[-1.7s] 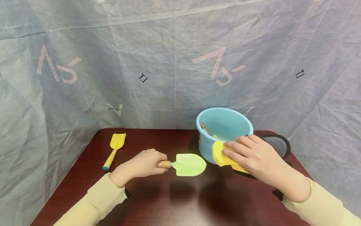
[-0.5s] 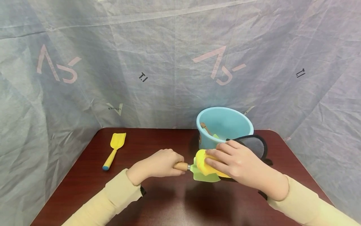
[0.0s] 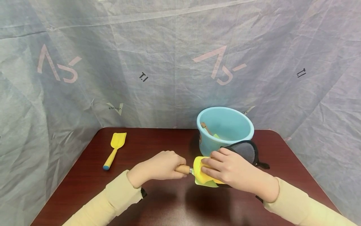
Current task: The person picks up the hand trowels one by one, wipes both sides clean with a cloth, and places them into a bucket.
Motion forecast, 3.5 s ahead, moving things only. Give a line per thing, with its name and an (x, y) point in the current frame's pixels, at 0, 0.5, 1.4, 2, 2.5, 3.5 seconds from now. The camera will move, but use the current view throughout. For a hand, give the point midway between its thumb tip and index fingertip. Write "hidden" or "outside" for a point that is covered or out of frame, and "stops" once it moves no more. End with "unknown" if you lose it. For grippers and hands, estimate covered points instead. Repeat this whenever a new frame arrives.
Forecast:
green hand trowel with wooden handle: (193, 171) (194, 175) (194, 173) (190, 171) (186, 169) (184, 153)
yellow and gray cloth: (210, 173) (210, 177) (215, 177) (219, 177) (224, 177) (232, 177)
left hand: (182, 175) (182, 177) (178, 176) (172, 174) (166, 172) (162, 158)
right hand: (208, 169) (208, 173) (213, 175) (219, 175) (222, 174) (226, 166)

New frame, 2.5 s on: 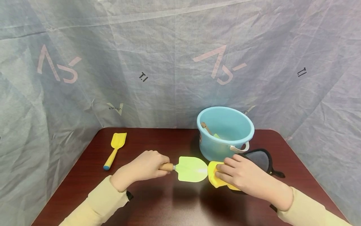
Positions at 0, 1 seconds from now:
green hand trowel with wooden handle: (186, 169) (184, 153)
yellow and gray cloth: (225, 177) (232, 177)
left hand: (166, 172) (161, 158)
right hand: (223, 174) (227, 166)

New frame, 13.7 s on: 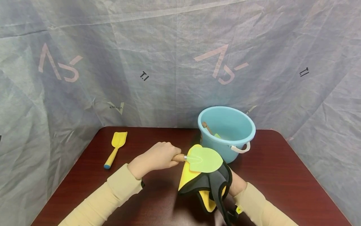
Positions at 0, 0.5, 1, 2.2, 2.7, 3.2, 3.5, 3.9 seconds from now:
green hand trowel with wooden handle: (197, 159) (196, 160) (194, 162) (179, 161) (179, 145) (190, 127) (199, 117) (209, 113)
yellow and gray cloth: (205, 180) (211, 181) (218, 180) (243, 179) (243, 178) (242, 176) stops
left hand: (175, 161) (173, 162) (171, 163) (159, 165) (159, 153) (171, 134) (180, 123) (194, 115)
right hand: outside outside outside (227, 209) unknown

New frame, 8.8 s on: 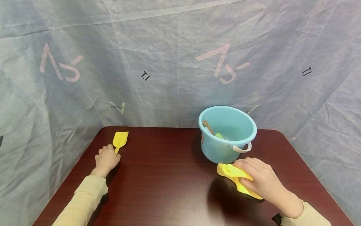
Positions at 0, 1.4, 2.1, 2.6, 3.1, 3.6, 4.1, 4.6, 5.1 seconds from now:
yellow toy shovel with blue handle tip: (118, 145) (127, 144) (150, 141) (170, 148) (184, 162) (195, 170) (196, 168) (195, 169) (195, 171)
yellow and gray cloth: (239, 177) (244, 174) (249, 166) (249, 161) (243, 158) (230, 165) (218, 170) (217, 174) (218, 174)
left hand: (115, 153) (118, 153) (133, 151) (146, 155) (159, 165) (171, 174) (180, 174) stops
right hand: (238, 170) (243, 166) (250, 158) (254, 152) (243, 149) (225, 155) (212, 165) (209, 169) (208, 168)

